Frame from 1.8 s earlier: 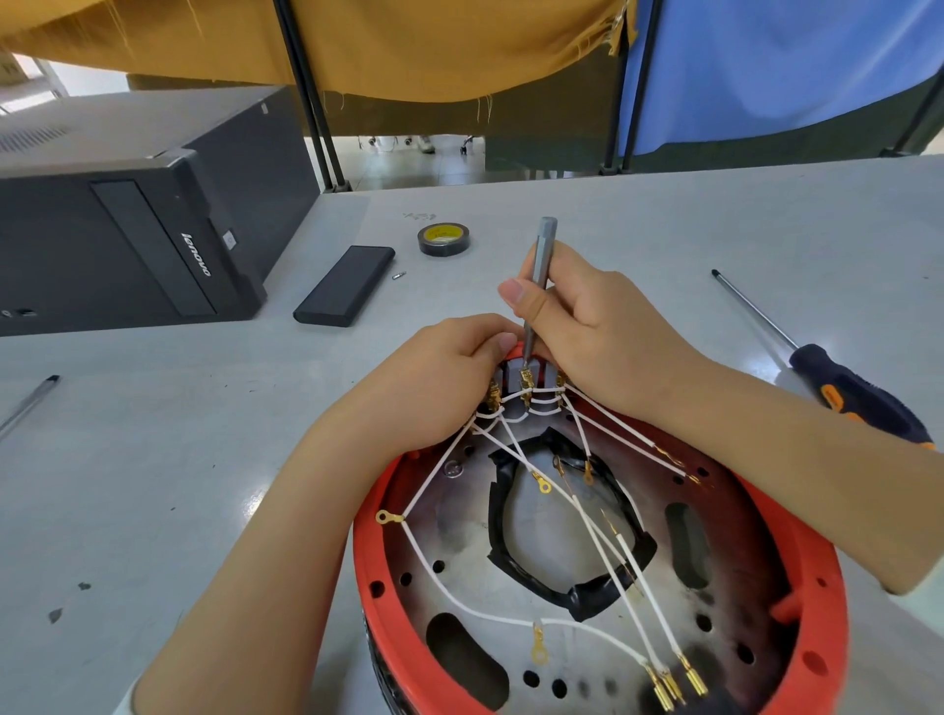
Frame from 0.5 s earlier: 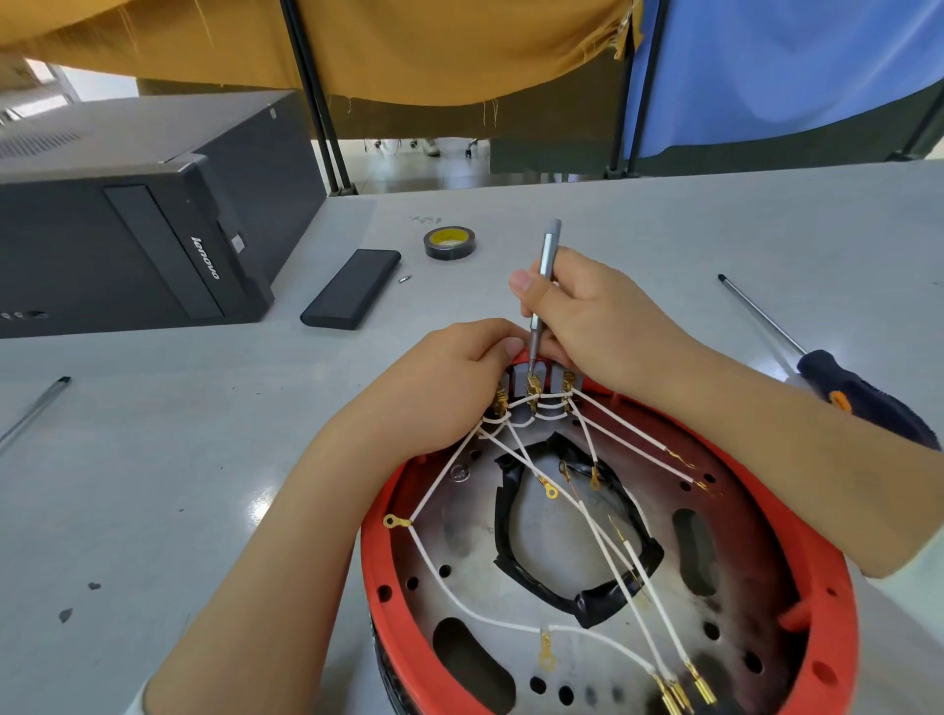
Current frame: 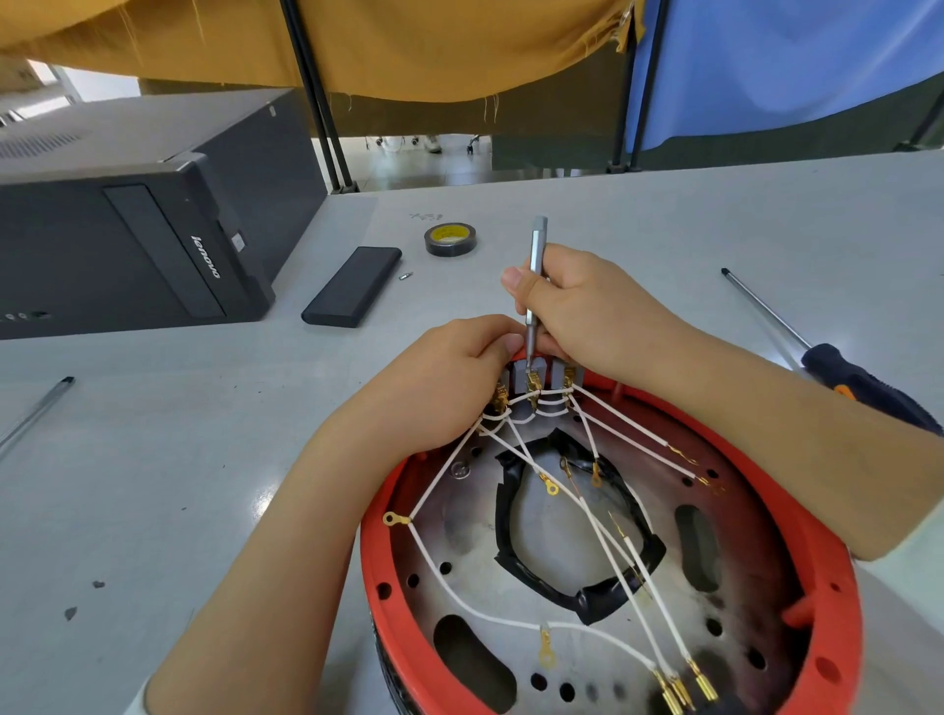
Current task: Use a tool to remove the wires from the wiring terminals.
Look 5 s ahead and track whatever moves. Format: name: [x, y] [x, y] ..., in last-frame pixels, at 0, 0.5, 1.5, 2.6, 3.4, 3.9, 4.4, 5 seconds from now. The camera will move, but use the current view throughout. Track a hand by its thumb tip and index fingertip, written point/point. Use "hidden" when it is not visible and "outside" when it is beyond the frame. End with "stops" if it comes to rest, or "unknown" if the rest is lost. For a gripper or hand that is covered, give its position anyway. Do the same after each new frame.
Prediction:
slim silver precision screwdriver: [534, 289] [577, 287] [553, 289] [555, 284] [530, 293] [541, 288] [531, 292] [540, 286]
right hand: [501, 261]/[514, 301] [544, 260]/[554, 289] [519, 260]/[529, 300] [522, 258]/[530, 295] [496, 266]/[510, 307] [509, 268]/[522, 304] [498, 277]/[516, 310] [511, 258]/[521, 302]

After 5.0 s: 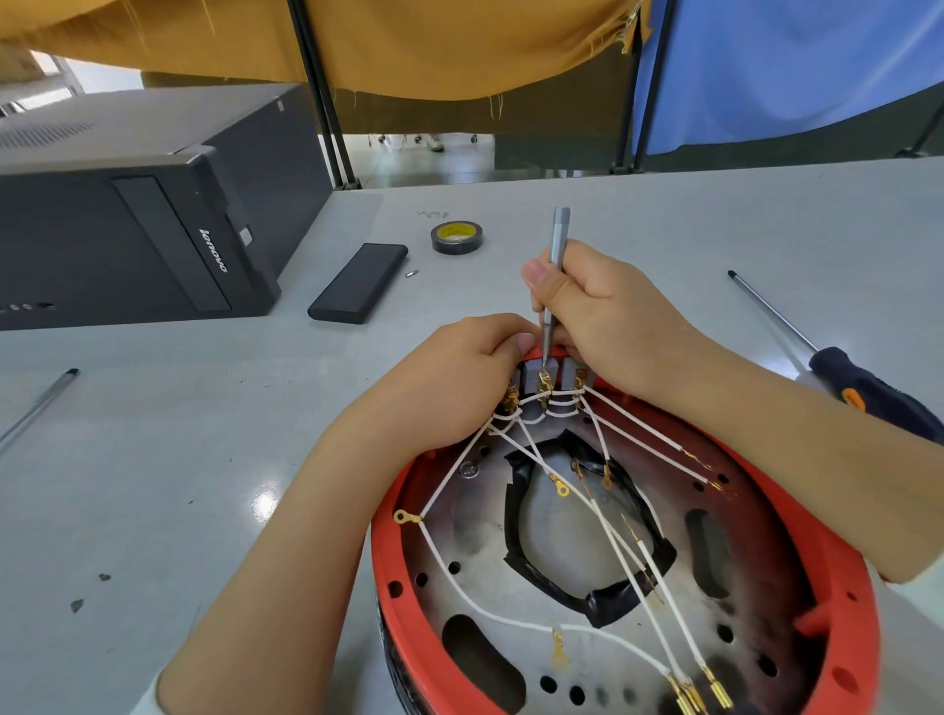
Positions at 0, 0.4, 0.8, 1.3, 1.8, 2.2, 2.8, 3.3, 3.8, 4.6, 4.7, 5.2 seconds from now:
slim silver precision screwdriver: [553, 284] [554, 286] [539, 291] [554, 286] [540, 291] [551, 286] [564, 272] [587, 292] [588, 290] [555, 287] [553, 288] [610, 299]
left hand: [528, 326]/[557, 346] [529, 325]/[562, 342] [527, 326]/[557, 339] [527, 321]/[556, 341] [527, 326]/[558, 341] [528, 326]/[562, 342] [537, 334]/[570, 340] [509, 336]/[535, 347] [534, 329]/[534, 358] [534, 327]/[525, 357] [532, 329]/[521, 358] [538, 330]/[543, 356]
right hand: [524, 256]/[534, 300] [524, 261]/[535, 301] [505, 262]/[523, 308] [525, 262]/[534, 305] [508, 263]/[522, 309] [520, 261]/[528, 304] [536, 241]/[542, 289] [522, 286]/[567, 308] [536, 282]/[579, 310] [519, 305]/[556, 304] [520, 304]/[557, 305] [544, 281]/[599, 321]

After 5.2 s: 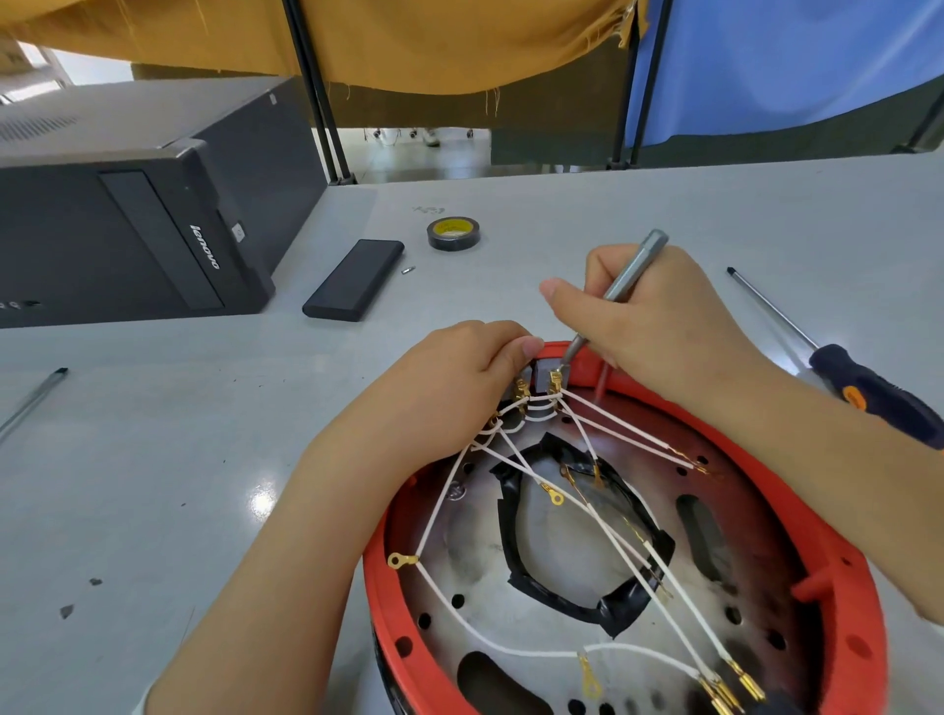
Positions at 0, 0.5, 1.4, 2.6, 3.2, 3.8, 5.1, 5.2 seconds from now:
slim silver precision screwdriver: [611, 296] [600, 302] [591, 295] [584, 281] [568, 285] [571, 286] [555, 294] [554, 293]
left hand: [536, 328]/[541, 354] [535, 330]/[531, 365] [534, 329]/[529, 367] [534, 329]/[536, 355] [536, 329]/[530, 360] [536, 329]/[536, 358] [510, 330]/[544, 341] [510, 328]/[543, 343]
right hand: [543, 278]/[599, 319] [543, 291]/[599, 322] [544, 282]/[597, 314] [552, 273]/[601, 298] [531, 284]/[577, 299] [537, 281]/[585, 303] [503, 267]/[559, 314] [506, 267]/[556, 314]

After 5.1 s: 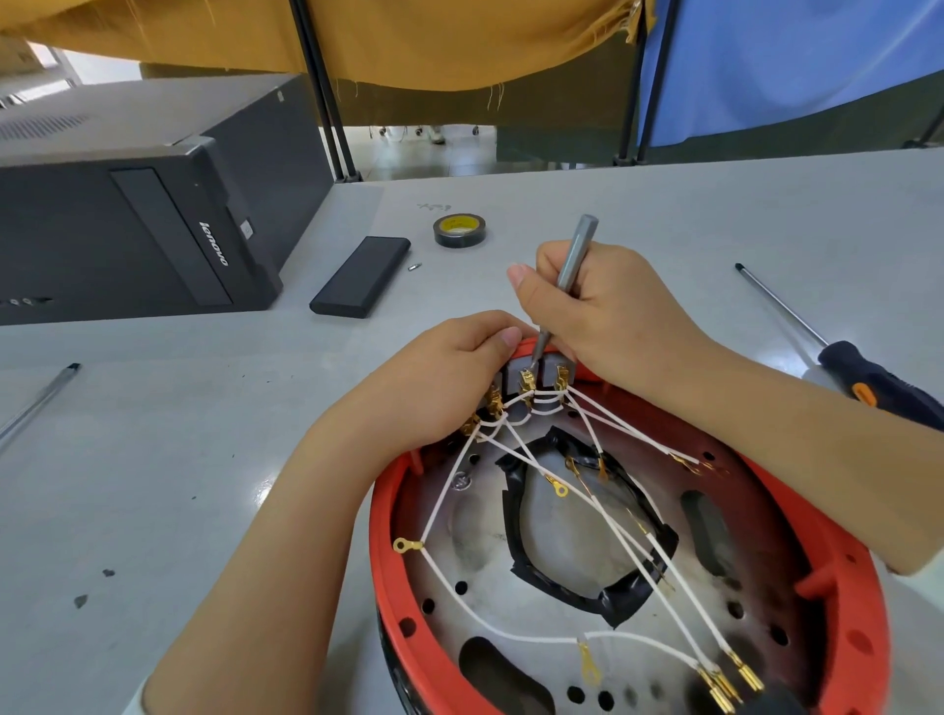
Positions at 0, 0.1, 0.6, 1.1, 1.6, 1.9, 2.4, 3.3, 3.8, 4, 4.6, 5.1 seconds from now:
slim silver precision screwdriver: [562, 289] [561, 288] [547, 286] [540, 286] [556, 276] [587, 269] [595, 281] [628, 274] [568, 284] [570, 289] [544, 291] [555, 293]
round red electric cooker base: [622, 557] [623, 556] [625, 558] [622, 556] [624, 557] [633, 562] [631, 561] [608, 541] [640, 566] [644, 562] stops
left hand: [517, 326]/[550, 337] [517, 324]/[550, 339] [516, 322]/[545, 343] [516, 322]/[541, 340] [518, 322]/[547, 346] [529, 324]/[562, 341] [531, 325]/[563, 342] [490, 324]/[509, 319] [531, 320]/[564, 332] [522, 320]/[560, 325] [519, 326]/[558, 333] [517, 327]/[557, 332]
right hand: [510, 263]/[566, 310] [513, 262]/[564, 310] [512, 279]/[539, 304] [509, 278]/[543, 299] [519, 263]/[539, 293] [544, 258]/[582, 293] [558, 253]/[584, 304] [597, 249]/[607, 293] [515, 253]/[558, 306] [517, 260]/[564, 313] [510, 285]/[552, 308] [522, 279]/[556, 314]

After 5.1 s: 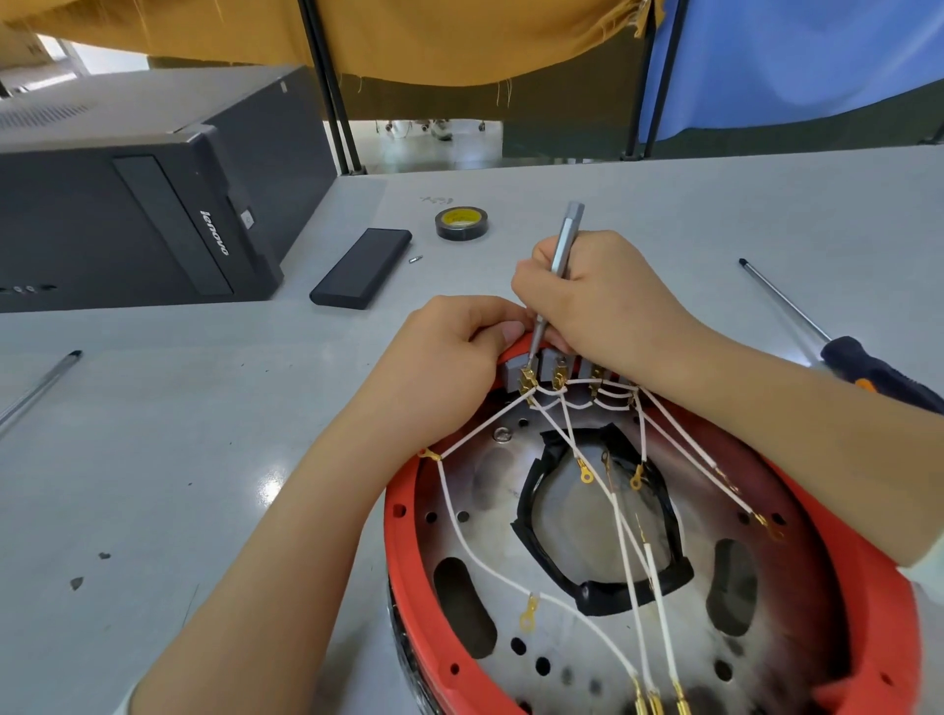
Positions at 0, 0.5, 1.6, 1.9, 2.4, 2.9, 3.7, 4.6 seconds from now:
slim silver precision screwdriver: [553, 283] [549, 282] [551, 286] [532, 288] [540, 288] [570, 254] [591, 288] [583, 300]
round red electric cooker base: [643, 557] [645, 556] [648, 556] [650, 557] [649, 558] [639, 549] [624, 552] [636, 559]
left hand: [514, 317]/[555, 322] [515, 317]/[556, 326] [513, 317]/[552, 337] [503, 316]/[531, 338] [513, 315]/[545, 344] [515, 317]/[557, 326] [522, 313]/[557, 317] [513, 316]/[546, 325]
right hand: [520, 269]/[553, 304] [518, 272]/[545, 302] [498, 249]/[540, 307] [478, 252]/[521, 309] [498, 245]/[522, 323] [521, 210]/[543, 284] [520, 291]/[576, 307] [522, 298]/[578, 316]

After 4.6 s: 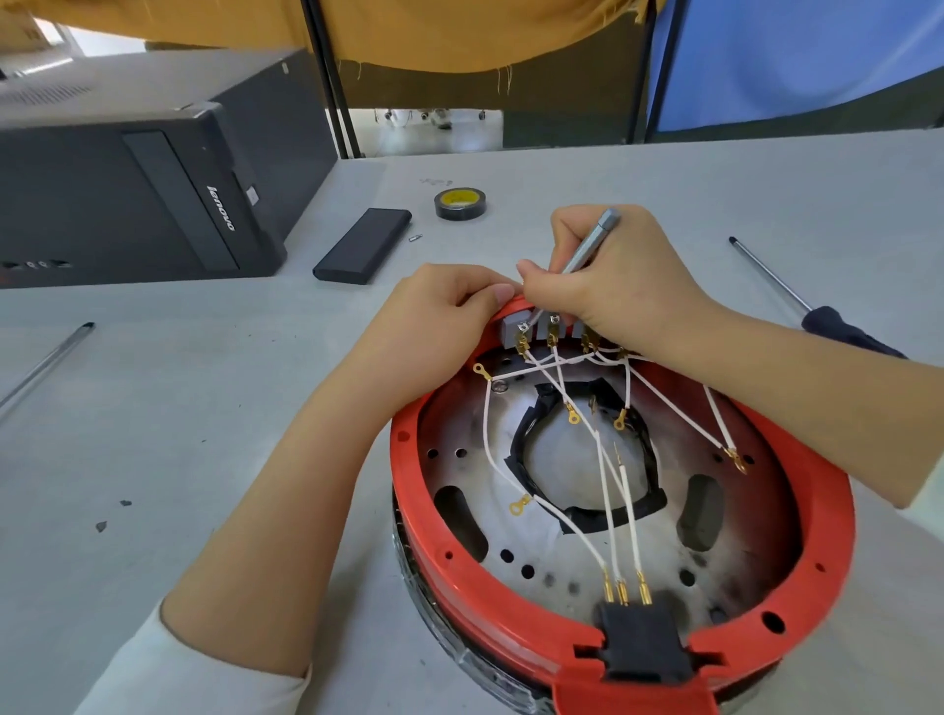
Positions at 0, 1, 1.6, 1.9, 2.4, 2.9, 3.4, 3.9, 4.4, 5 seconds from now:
slim silver precision screwdriver: [572, 265] [573, 258] [594, 244] [567, 316] [567, 292] [755, 68] [648, 195] [592, 230] [582, 235] [603, 244]
round red electric cooker base: [619, 504] [626, 501] [622, 493] [623, 492] [618, 489] [612, 481] [614, 467] [620, 461] [622, 461] [611, 480]
white wire with brass ring terminal: [590, 427] [590, 427] [590, 427] [608, 422] [621, 366] [598, 197] [536, 240] [525, 270] [531, 250] [525, 231]
right hand: [516, 265]/[568, 280] [525, 264]/[569, 277] [516, 232]/[519, 282] [495, 328]/[529, 331] [513, 317]/[519, 327] [655, 73]/[664, 83] [600, 205]/[599, 204] [571, 239]/[578, 232] [570, 222]/[571, 230] [553, 208]/[576, 270]

